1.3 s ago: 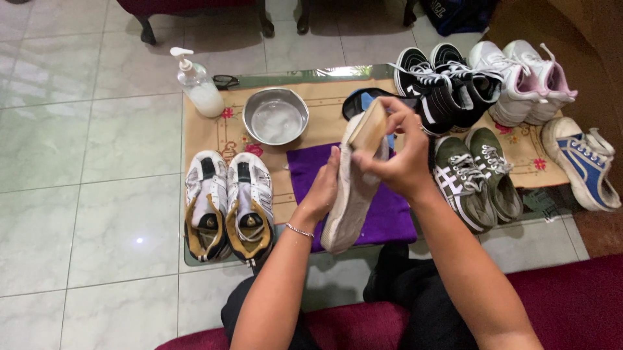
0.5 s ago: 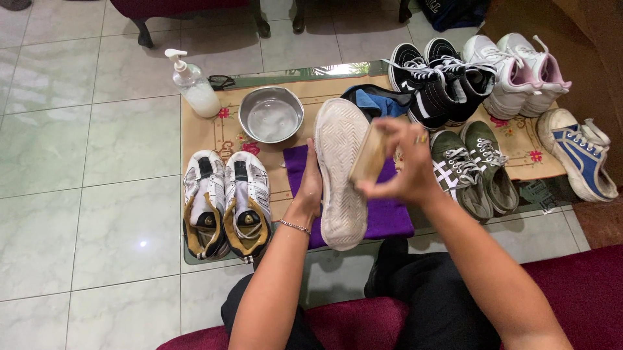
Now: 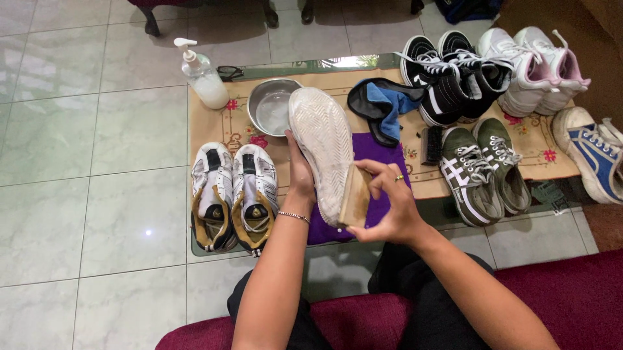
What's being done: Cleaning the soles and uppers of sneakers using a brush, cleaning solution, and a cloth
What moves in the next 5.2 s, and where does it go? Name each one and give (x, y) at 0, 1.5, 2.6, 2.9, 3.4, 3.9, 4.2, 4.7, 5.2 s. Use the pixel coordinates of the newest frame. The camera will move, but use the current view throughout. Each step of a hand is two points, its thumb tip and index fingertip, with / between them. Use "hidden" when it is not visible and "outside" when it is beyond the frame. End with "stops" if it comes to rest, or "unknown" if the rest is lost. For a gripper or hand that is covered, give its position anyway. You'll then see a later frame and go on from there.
blue and white sneaker: (323, 154) (307, 147) (352, 170) (347, 163) (355, 172) (364, 181) stops
wooden scrub brush: (355, 196) (353, 202) (373, 154) (366, 180) (383, 162) (394, 145) (394, 148) (398, 140) (391, 150)
left hand: (290, 130)/(325, 119) (266, 136)/(285, 120) (341, 128)/(357, 134) (340, 130)/(360, 133) (358, 137)/(360, 141) (367, 145)/(362, 149) (365, 145)/(360, 149) (363, 145)/(357, 149) (366, 148)/(363, 155)
right hand: (345, 227)/(376, 197) (347, 233)/(377, 204) (359, 181)/(395, 163) (357, 209)/(392, 181) (368, 192)/(402, 175) (374, 176)/(410, 161) (377, 180)/(411, 165) (377, 169)/(415, 157) (378, 181)/(416, 161)

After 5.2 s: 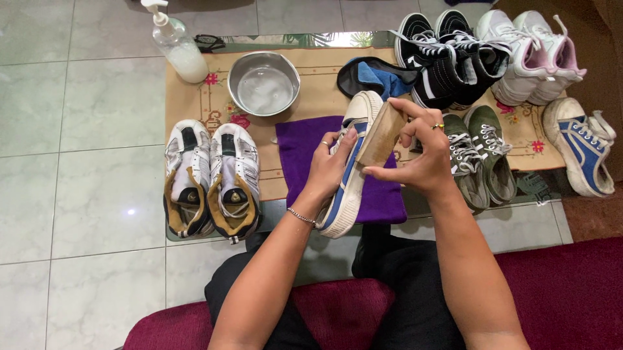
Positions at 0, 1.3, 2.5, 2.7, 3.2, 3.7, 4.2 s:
blue and white sneaker: (349, 165) (341, 165) (335, 176) (332, 174) (323, 153) (345, 166) (310, 142)
wooden scrub brush: (381, 135) (367, 164) (374, 142) (361, 148) (330, 198) (375, 136) (327, 220)
left hand: (355, 132)/(351, 139) (347, 133)/(344, 138) (344, 141)/(338, 143) (337, 135)/(335, 143) (314, 119)/(316, 131) (342, 130)/(342, 142) (291, 111)/(298, 126)
right hand: (364, 168)/(406, 148) (358, 198)/(391, 176) (363, 171)/(401, 150) (349, 177)/(387, 159) (329, 234)/(348, 197) (356, 166)/(401, 159) (326, 252)/(353, 221)

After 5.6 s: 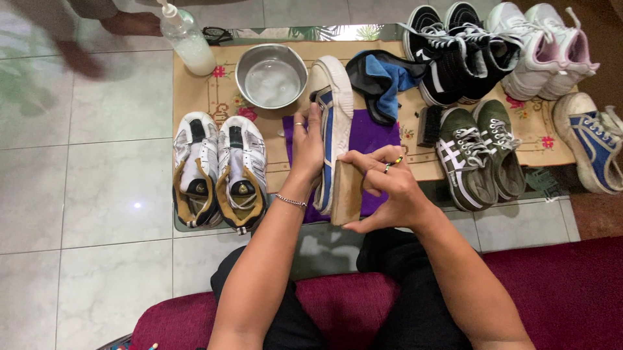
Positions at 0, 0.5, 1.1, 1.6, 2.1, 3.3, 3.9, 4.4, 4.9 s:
blue and white sneaker: (333, 131) (355, 157) (366, 176) (337, 144) (361, 165) (323, 141) (330, 141) (340, 149) (328, 149)
wooden scrub brush: (347, 192) (383, 138) (412, 110) (348, 188) (424, 106) (392, 171) stops
blue and grey cloth: (383, 79) (383, 79) (383, 79) (383, 79) (383, 79) (384, 81) (482, 154) (388, 142) (399, 159)
left hand: (315, 103)/(320, 112) (345, 122)/(345, 131) (367, 140)/(364, 146) (327, 114)/(330, 124) (355, 128)/(356, 137) (294, 107)/(308, 119) (306, 112)/(339, 126) (345, 129)/(374, 134) (315, 120)/(353, 115)
right hand: (342, 223)/(376, 198) (371, 170)/(412, 156) (395, 142)/(441, 138) (344, 223)/(379, 195) (398, 138)/(447, 103) (380, 113)/(401, 103) (566, 142)/(547, 128) (401, 149)/(399, 155) (416, 135)/(409, 142)

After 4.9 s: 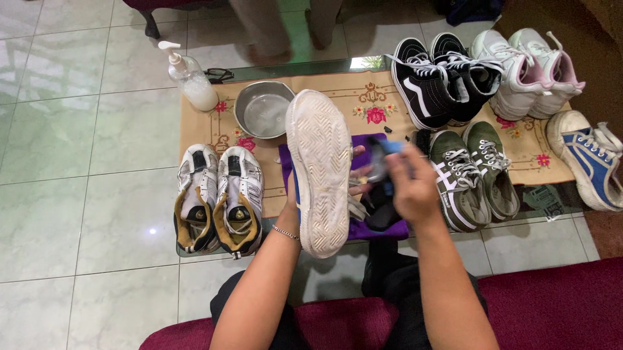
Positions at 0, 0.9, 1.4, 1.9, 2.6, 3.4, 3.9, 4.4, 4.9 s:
blue and white sneaker: (319, 173) (334, 246) (327, 229) (326, 243) (330, 243) (329, 248) (304, 206) (263, 104) (284, 111)
blue and grey cloth: (384, 180) (379, 195) (353, 161) (368, 188) (354, 174) (356, 189) (292, 142) (290, 184) (308, 193)
left hand: (306, 146)/(342, 140) (358, 185)/(375, 192) (338, 166)/(352, 169) (360, 192)/(369, 199) (330, 178)/(341, 170) (355, 187)/(363, 181) (278, 142)/(285, 132) (270, 144)/(284, 136) (284, 154)/(299, 144)
right hand: (397, 157)/(392, 164) (406, 154)/(437, 106) (363, 167)/(372, 149) (379, 167)/(396, 128) (335, 206)/(360, 143) (364, 180)/(388, 131) (308, 204)/(308, 190) (310, 268)/(319, 261) (294, 223)/(313, 170)

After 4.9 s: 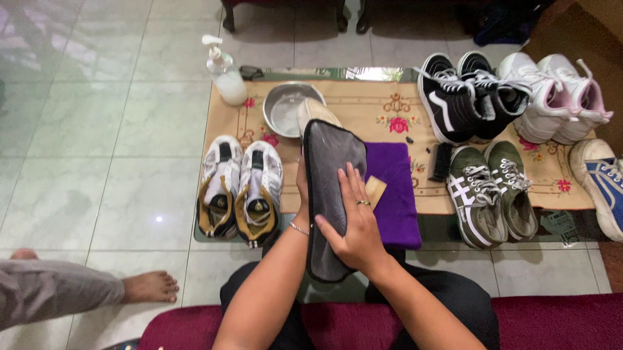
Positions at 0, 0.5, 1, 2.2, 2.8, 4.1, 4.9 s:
blue and white sneaker: (313, 115) (308, 156) (372, 212) (345, 172) (357, 181) (363, 250) (363, 240)
blue and grey cloth: (333, 194) (335, 190) (449, 163) (545, 232) (492, 197) (372, 173) (378, 171)
left hand: (309, 155)/(324, 148) (295, 149)/(313, 136) (363, 181)/(388, 183) (322, 146)/(342, 136) (337, 165)/(349, 155) (330, 189)/(338, 193) (318, 200)/(331, 203)
right hand: (315, 222)/(340, 173) (360, 192)/(351, 188) (450, 194)/(442, 179) (466, 211)/(489, 226) (557, 158)/(547, 183) (404, 165)/(414, 138) (404, 169)/(418, 141)

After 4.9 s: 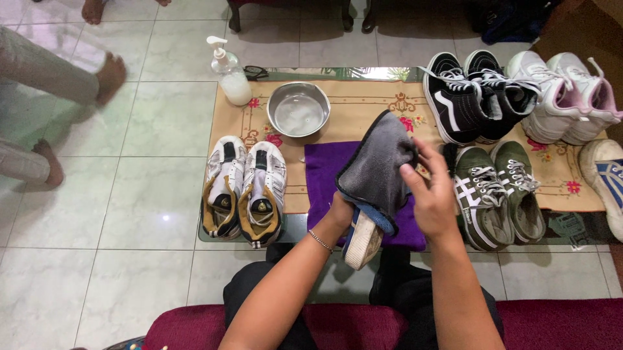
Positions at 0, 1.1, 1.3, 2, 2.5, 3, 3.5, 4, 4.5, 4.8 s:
blue and white sneaker: (362, 239) (356, 248) (380, 200) (361, 188) (360, 182) (357, 182) (350, 150) (364, 178) (367, 134) (368, 137)
blue and grey cloth: (378, 170) (390, 187) (507, 168) (384, 142) (383, 177) (372, 178) (350, 204) (452, 182) (363, 197) (367, 197)
left hand: (317, 199)/(331, 201) (372, 187)/(390, 191) (363, 176)/(403, 185) (345, 156)/(367, 155) (368, 164)/(378, 146) (348, 155)/(361, 149) (332, 141)/(344, 140) (341, 154)/(370, 157) (357, 158)/(367, 145) (370, 164)/(376, 144)
right hand: (403, 168)/(418, 140) (439, 148)/(436, 150) (561, 165)/(548, 138) (382, 171)/(375, 161) (369, 182)/(381, 146) (364, 182)/(358, 181) (349, 232)/(351, 236) (518, 161)/(502, 155) (348, 192)/(359, 161) (357, 187)/(377, 148)

